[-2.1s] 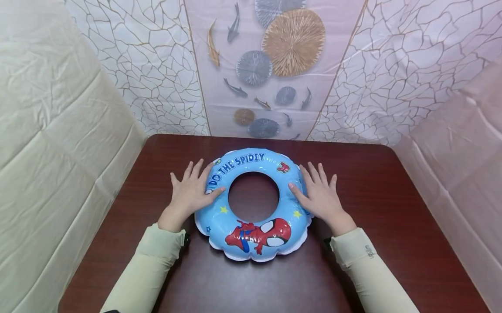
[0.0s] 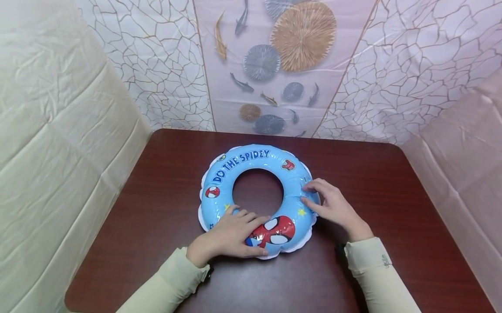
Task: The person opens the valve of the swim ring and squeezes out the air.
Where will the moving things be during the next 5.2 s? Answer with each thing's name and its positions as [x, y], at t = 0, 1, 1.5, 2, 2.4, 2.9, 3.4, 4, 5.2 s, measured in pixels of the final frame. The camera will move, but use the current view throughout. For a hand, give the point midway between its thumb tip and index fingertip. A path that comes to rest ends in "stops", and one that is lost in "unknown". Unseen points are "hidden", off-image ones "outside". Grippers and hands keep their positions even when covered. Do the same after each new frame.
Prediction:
left hand: [274, 234] [295, 230] stops
right hand: [306, 196] [303, 204] [303, 205] [302, 206] stops

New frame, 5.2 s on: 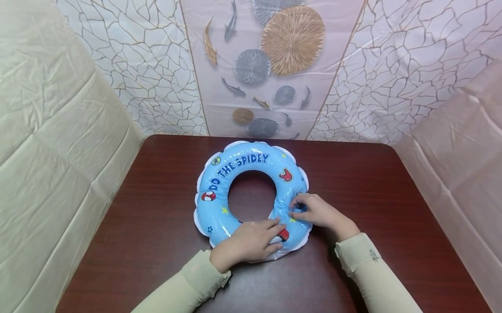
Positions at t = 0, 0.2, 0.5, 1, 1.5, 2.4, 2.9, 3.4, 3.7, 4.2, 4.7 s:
left hand: [289, 235] [288, 235] [289, 235] [288, 235] [288, 235] [287, 235] [286, 234] [281, 233] [280, 233] [280, 232] [279, 229]

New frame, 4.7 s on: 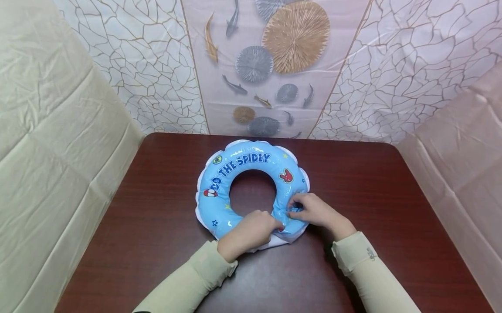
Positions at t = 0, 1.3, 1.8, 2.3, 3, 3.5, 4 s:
left hand: [281, 230] [287, 221] [284, 221] [273, 232] [260, 220] [248, 196] [228, 191]

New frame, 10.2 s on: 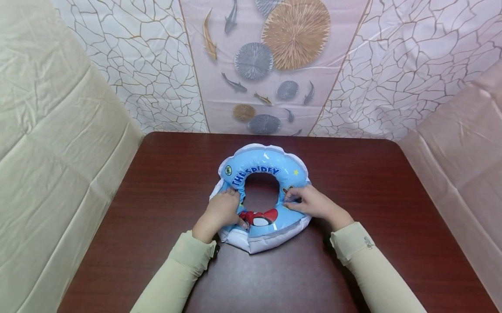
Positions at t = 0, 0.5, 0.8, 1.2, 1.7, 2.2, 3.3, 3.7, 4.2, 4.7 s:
left hand: [248, 208] [249, 208] [249, 209] [248, 208] [248, 208] [249, 209] [243, 216] [248, 215] [251, 214] [252, 198]

